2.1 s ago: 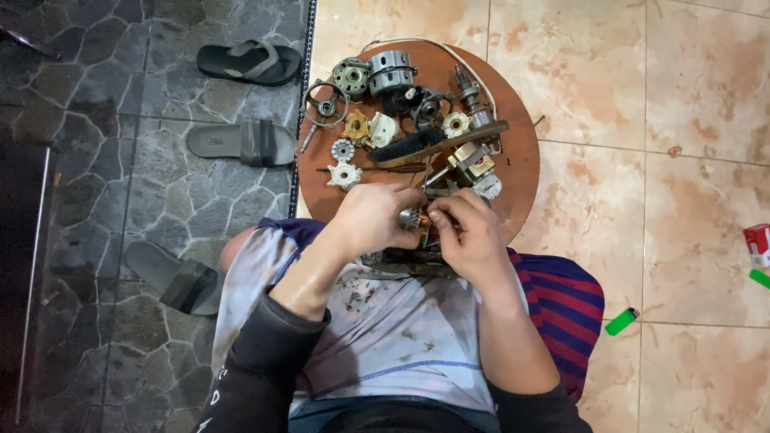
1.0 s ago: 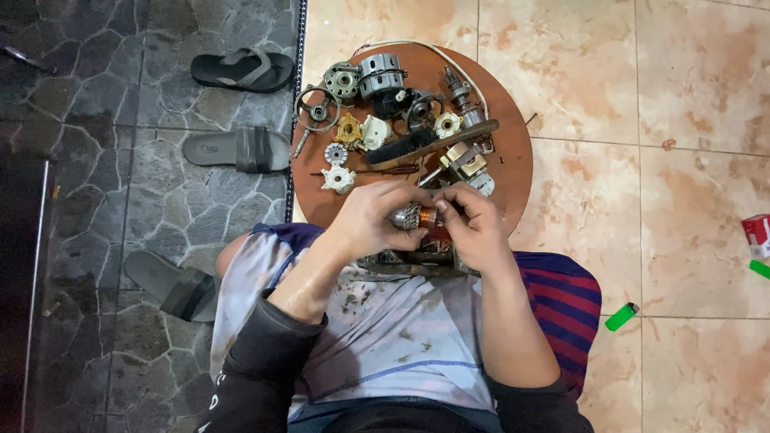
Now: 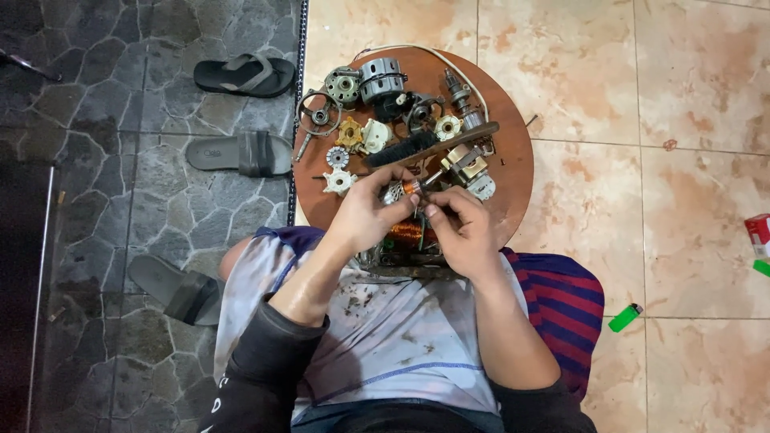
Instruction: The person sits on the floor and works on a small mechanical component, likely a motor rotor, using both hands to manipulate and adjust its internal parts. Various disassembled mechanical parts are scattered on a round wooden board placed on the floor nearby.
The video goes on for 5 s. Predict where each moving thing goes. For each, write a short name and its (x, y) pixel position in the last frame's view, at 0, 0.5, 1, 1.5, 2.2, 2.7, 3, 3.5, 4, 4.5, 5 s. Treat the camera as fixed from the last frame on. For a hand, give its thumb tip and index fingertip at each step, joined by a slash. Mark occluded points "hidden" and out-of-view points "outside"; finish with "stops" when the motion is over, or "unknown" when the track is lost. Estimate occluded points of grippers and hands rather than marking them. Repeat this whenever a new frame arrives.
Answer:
small metal rotor with copper winding: (403, 191) (404, 197) (403, 202) (406, 215) (415, 225) (424, 233) (420, 231) (411, 202) (408, 197) (407, 202) (409, 211)
left hand: (415, 204)/(413, 184) (415, 211)/(410, 189) (414, 216)/(408, 197) (424, 232)/(415, 203) (415, 238)/(411, 213) (424, 238)/(432, 214) (429, 240)/(433, 211) (426, 223)/(422, 191) (424, 221)/(414, 187) (419, 221)/(411, 189) (411, 229)/(414, 197)
right hand: (435, 203)/(427, 207) (430, 212)/(426, 212) (430, 213)/(422, 213) (431, 205)/(422, 206) (437, 206)/(428, 210) (441, 219)/(439, 218) (440, 215)/(441, 221) (434, 205)/(435, 208) (432, 211)/(432, 208) (433, 214)/(429, 213) (435, 208)/(427, 210)

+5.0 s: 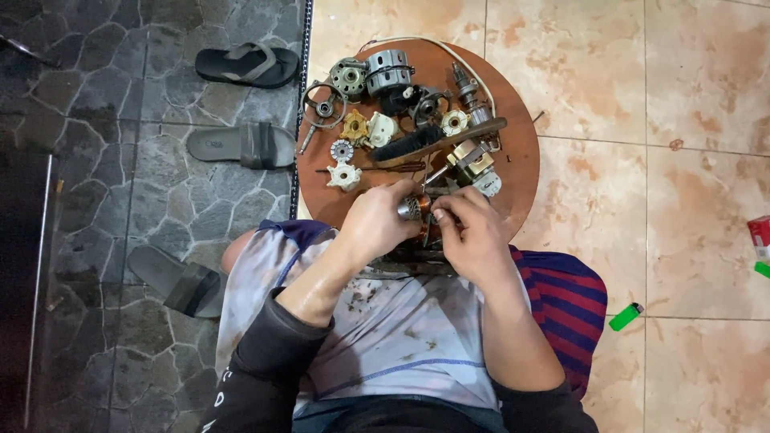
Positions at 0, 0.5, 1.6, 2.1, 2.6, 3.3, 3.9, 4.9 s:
small metal rotor with copper winding: (415, 208) (416, 212) (425, 224) (430, 229) (429, 229) (415, 199) (412, 194) (416, 209)
left hand: (417, 226)/(420, 193) (417, 231)/(420, 198) (410, 236)/(425, 202) (413, 240)/(434, 210) (419, 239)/(436, 213) (433, 221)/(428, 183) (428, 214)/(419, 181) (422, 223)/(418, 196)
right hand: (441, 205)/(433, 207) (443, 205)/(433, 206) (445, 210)/(442, 211) (450, 209)/(446, 214) (449, 210)/(449, 214) (441, 200)/(441, 201) (437, 209)/(436, 204) (439, 204)/(430, 203)

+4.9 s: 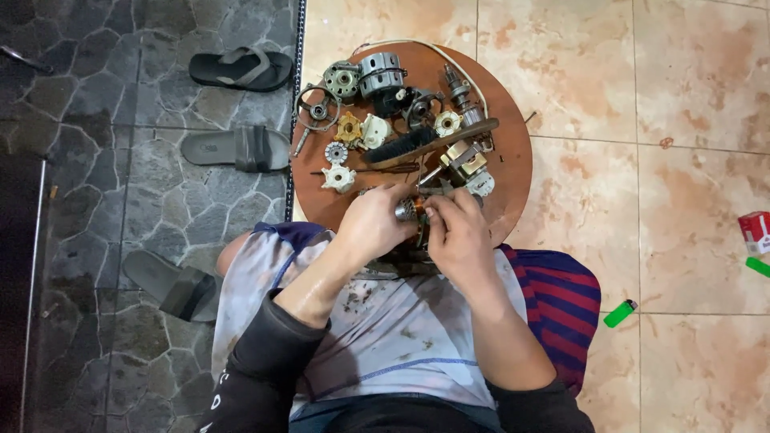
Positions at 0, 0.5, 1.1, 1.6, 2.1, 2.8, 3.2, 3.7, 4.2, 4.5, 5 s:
small metal rotor with copper winding: (411, 209) (412, 215) (413, 219) (418, 226) (418, 226) (416, 211) (409, 194) (410, 198) (409, 200) (410, 202) (413, 211)
left hand: (418, 223)/(413, 197) (418, 232)/(417, 200) (421, 237)/(419, 207) (417, 241)/(420, 207) (421, 241)/(430, 197) (430, 227)/(430, 194) (424, 210)/(424, 183) (427, 211)/(423, 182) (420, 215)/(420, 175) (421, 218)/(421, 176) (410, 226)/(421, 192)
right hand: (434, 204)/(426, 203) (431, 202)/(423, 202) (432, 205)/(425, 207) (437, 206)/(431, 207) (444, 201)/(434, 204) (444, 202)/(436, 199) (437, 206)/(434, 199) (432, 210)/(435, 202) (437, 212)/(434, 205) (437, 211)/(434, 206) (435, 224)/(432, 220)

